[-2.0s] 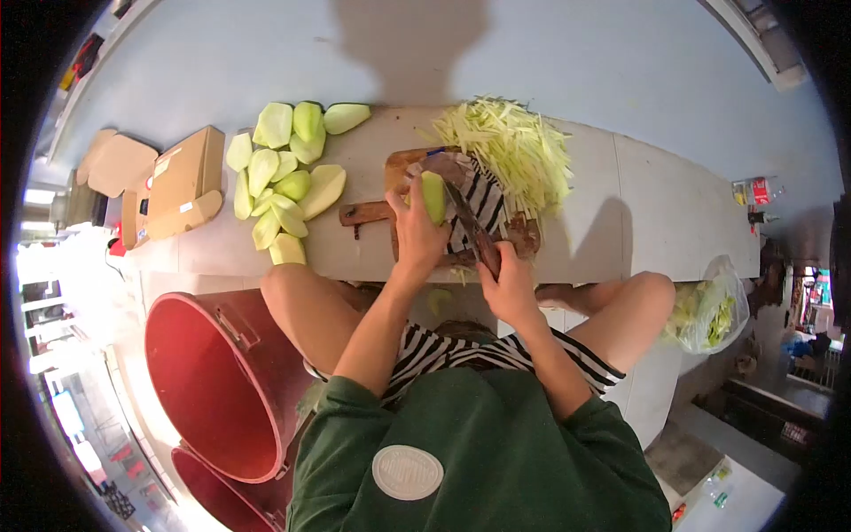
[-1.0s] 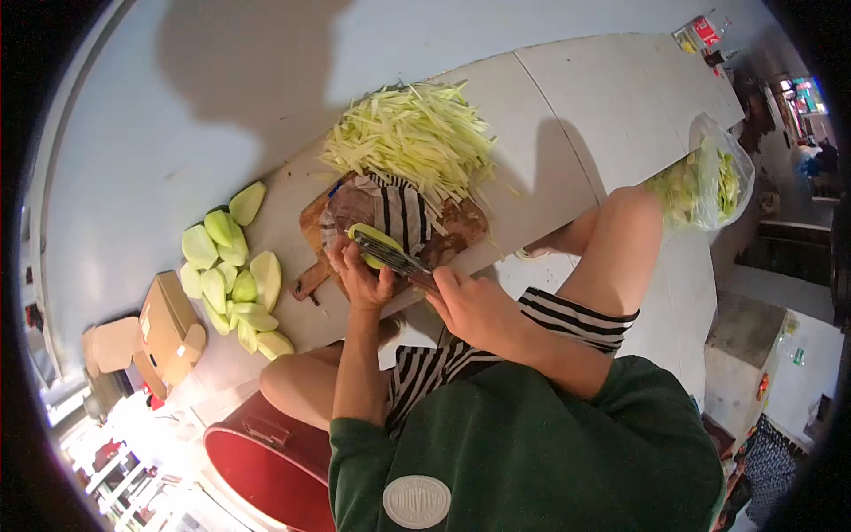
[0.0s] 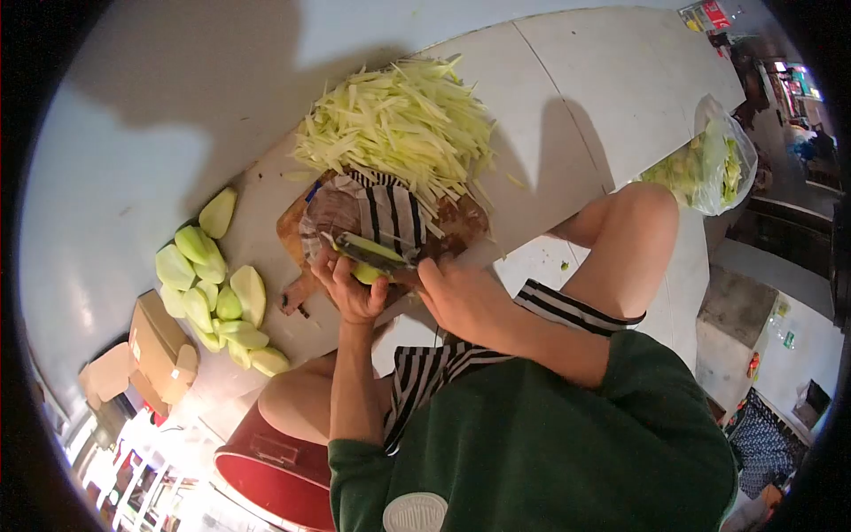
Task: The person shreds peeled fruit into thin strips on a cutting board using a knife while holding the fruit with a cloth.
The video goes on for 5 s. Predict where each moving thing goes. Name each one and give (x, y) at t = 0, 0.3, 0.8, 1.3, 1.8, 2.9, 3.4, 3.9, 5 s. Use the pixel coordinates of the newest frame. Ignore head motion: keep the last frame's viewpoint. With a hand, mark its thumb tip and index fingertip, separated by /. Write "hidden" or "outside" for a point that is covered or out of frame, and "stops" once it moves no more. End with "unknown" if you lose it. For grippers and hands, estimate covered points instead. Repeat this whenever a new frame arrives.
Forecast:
knife with wooden handle: (383, 262) (388, 285) (381, 258) (381, 277) (383, 288) (382, 275) (384, 295) (383, 287) (387, 269)
right hand: (425, 292)/(434, 276) (441, 320)/(450, 302) (423, 289)/(432, 273) (432, 311)/(443, 293) (437, 325)/(450, 306) (421, 301)/(427, 282) (437, 330)/(450, 315) (433, 321)/(443, 305) (423, 293)/(433, 277)

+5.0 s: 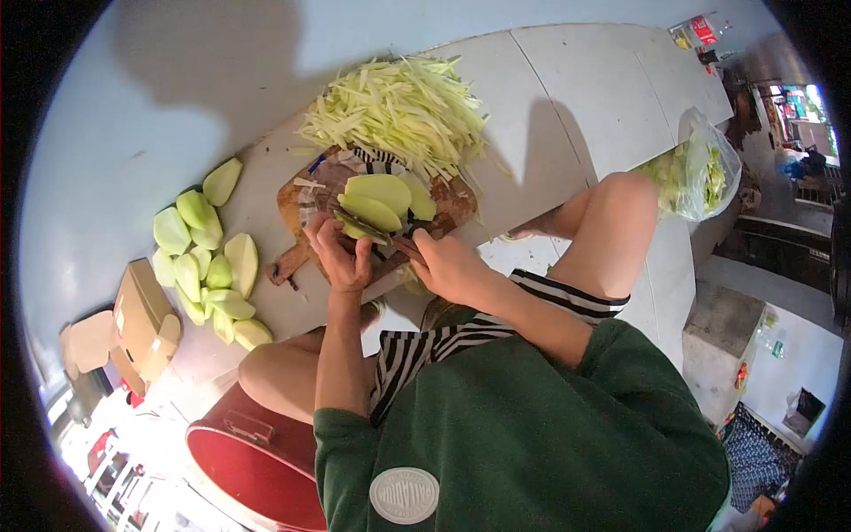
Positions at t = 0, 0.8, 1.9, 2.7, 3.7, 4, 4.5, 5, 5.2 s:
knife with wooden handle: (380, 235) (446, 175) (354, 149) (450, 139) (395, 214) (372, 212) (374, 209) (376, 223) (383, 211)
large peeled green fruit piece: (366, 219) (392, 202) (354, 233) (387, 213) (366, 222) (365, 224) (368, 217) stops
left hand: (372, 235)/(338, 218) (408, 215)/(385, 183) (381, 234)/(341, 220) (404, 230)/(399, 198) (375, 256)/(372, 232) (380, 251)/(378, 222) stops
right hand: (412, 261)/(423, 247) (456, 225)/(473, 200) (385, 206)/(393, 181) (465, 199)/(478, 172) (420, 240)/(437, 226) (410, 245)/(429, 230) (412, 237)/(427, 223) (413, 247)/(429, 230) (413, 231)/(429, 217)

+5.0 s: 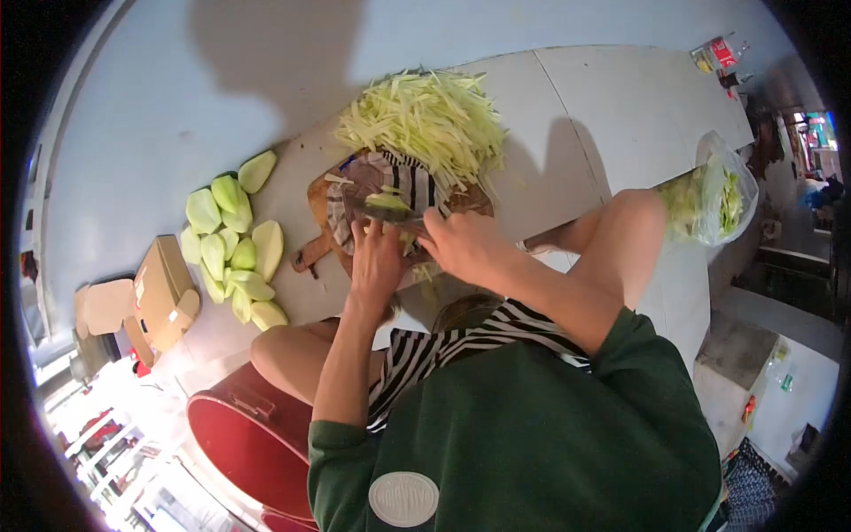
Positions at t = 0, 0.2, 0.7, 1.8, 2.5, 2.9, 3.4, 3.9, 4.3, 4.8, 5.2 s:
knife with wooden handle: (396, 218) (404, 209) (398, 217) (399, 230) (397, 235) (398, 239) (401, 239) (403, 244) stops
right hand: (428, 242)/(444, 228) (430, 230)/(446, 218) (426, 240)/(441, 227) (427, 245)/(445, 234) (425, 249)/(441, 235) (426, 257)/(439, 244) (429, 254)/(440, 242) (433, 262)/(443, 249) (431, 256)/(440, 244) (431, 262)/(439, 248) (433, 263)/(439, 254)

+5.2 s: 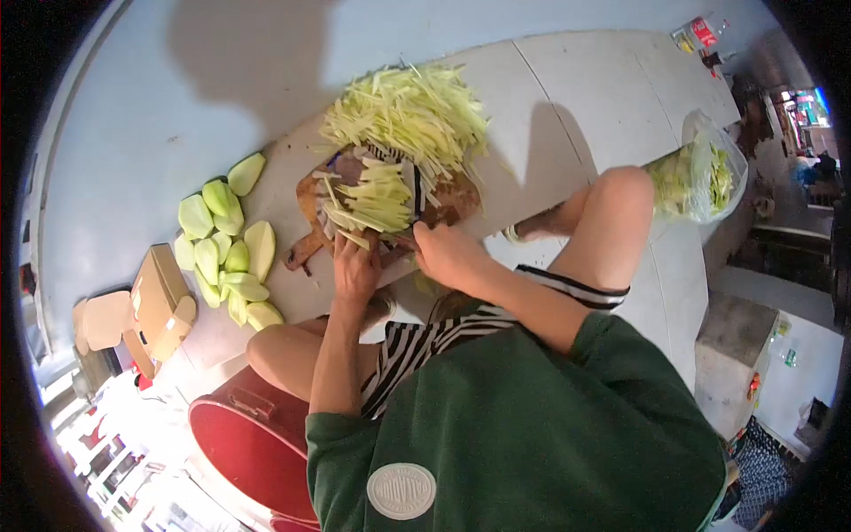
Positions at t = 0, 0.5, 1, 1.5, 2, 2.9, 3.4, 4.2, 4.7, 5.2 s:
knife with wooden handle: (395, 237) (392, 244) (392, 240) (389, 246) (388, 252) (386, 250) (384, 253) (387, 236) (428, 167) (443, 173)
left hand: (372, 241)/(375, 227) (373, 241)/(377, 230) (370, 246)/(375, 232) (367, 246)/(372, 237) (366, 249)/(369, 240) (363, 260)/(365, 245) (362, 253)/(361, 244) (357, 244)/(355, 239) (308, 203)/(311, 198) (343, 224)/(339, 225)
right hand: (422, 250)/(428, 241) (421, 262)/(428, 250) (419, 258)/(426, 247) (414, 263)/(424, 251) (411, 269)/(424, 256) (410, 266)/(419, 256) (408, 270)/(417, 259) (414, 257)/(428, 247) (457, 201)/(471, 190) (467, 205)/(480, 192)

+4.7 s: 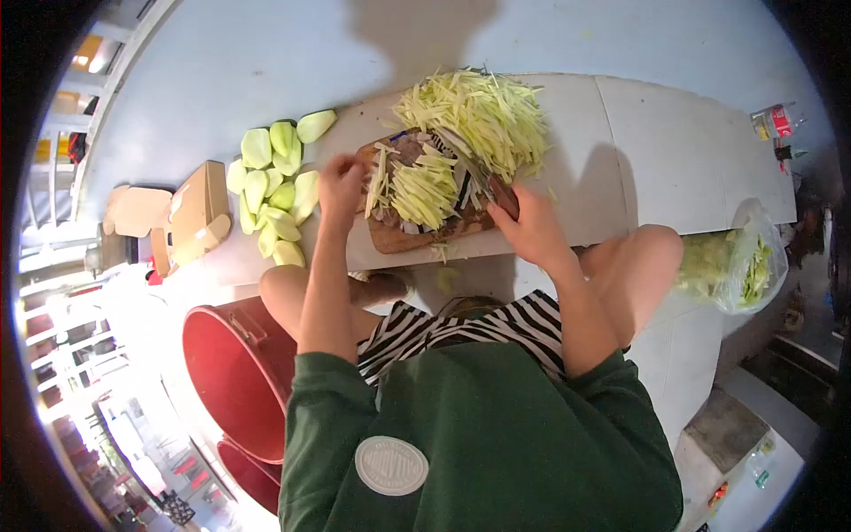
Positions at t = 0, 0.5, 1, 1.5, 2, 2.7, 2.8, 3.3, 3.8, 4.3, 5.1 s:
knife with wooden handle: (476, 168) (488, 177) (488, 177) (497, 169) (522, 157) (537, 150) (539, 151) (510, 161) (486, 173) (519, 168) (509, 136)
striped brown cloth: (415, 153) (408, 155) (410, 153) (408, 167) (347, 150) (458, 144) (459, 129) (373, 135) (429, 187) stops
large peeled green fruit piece: (422, 188) (422, 188) (421, 188) (444, 166) hidden hidden hidden hidden hidden hidden hidden
left hand: (362, 168)/(366, 164) (388, 197)/(384, 197) (389, 189)/(389, 195) (395, 153)/(402, 146) (344, 140)/(351, 129) (466, 114)/(464, 106) (456, 99)/(457, 92) (348, 124)/(363, 111) (422, 219)/(438, 186) (445, 172)/(486, 140) (297, 177)/(285, 168)
right hand: (493, 206)/(509, 201) (501, 212)/(517, 206) (504, 214)/(520, 212) (511, 209)/(526, 200) (531, 201)/(544, 197) (543, 195)/(556, 194) (545, 195)/(558, 192) (522, 202)/(535, 196) (513, 215)/(510, 190) (527, 209)/(525, 181) (523, 183)/(539, 186)

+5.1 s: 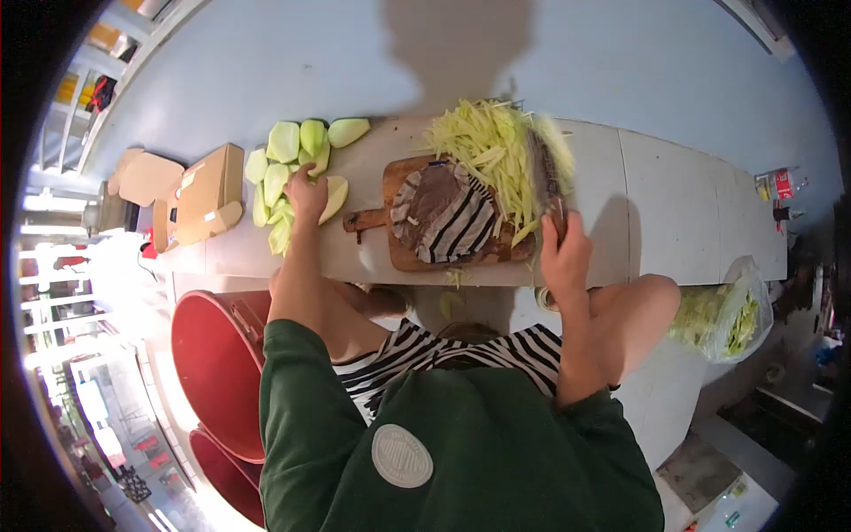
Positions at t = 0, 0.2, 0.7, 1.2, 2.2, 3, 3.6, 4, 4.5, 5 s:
knife with wooden handle: (548, 180) (547, 177) (453, 233) (452, 243) (458, 255) (463, 248) (451, 242) (445, 241) (445, 239) (447, 233)
peeled green fruit piece: (316, 158) (316, 158) (311, 150) (305, 143) (427, 221) (436, 222) (430, 222) (435, 221) (435, 218) (438, 227)
small peeled green fruit wedge: (312, 136) (312, 136) (312, 136) (326, 140) (401, 148) stops
left hand: (323, 179)/(312, 167) (320, 178)/(305, 159) (321, 155)/(299, 138) (306, 144)/(299, 135) (425, 230)/(417, 210) (433, 233)/(425, 214) (434, 238)/(424, 217) stops
right hand: (555, 225)/(567, 229) (541, 217)/(553, 219) (465, 266)/(476, 259) (462, 271)/(478, 266) (461, 279)/(477, 273) (463, 280)/(482, 275) (460, 282)/(480, 277) (459, 284)/(479, 280) (463, 280)/(477, 272) (460, 268)/(473, 260)

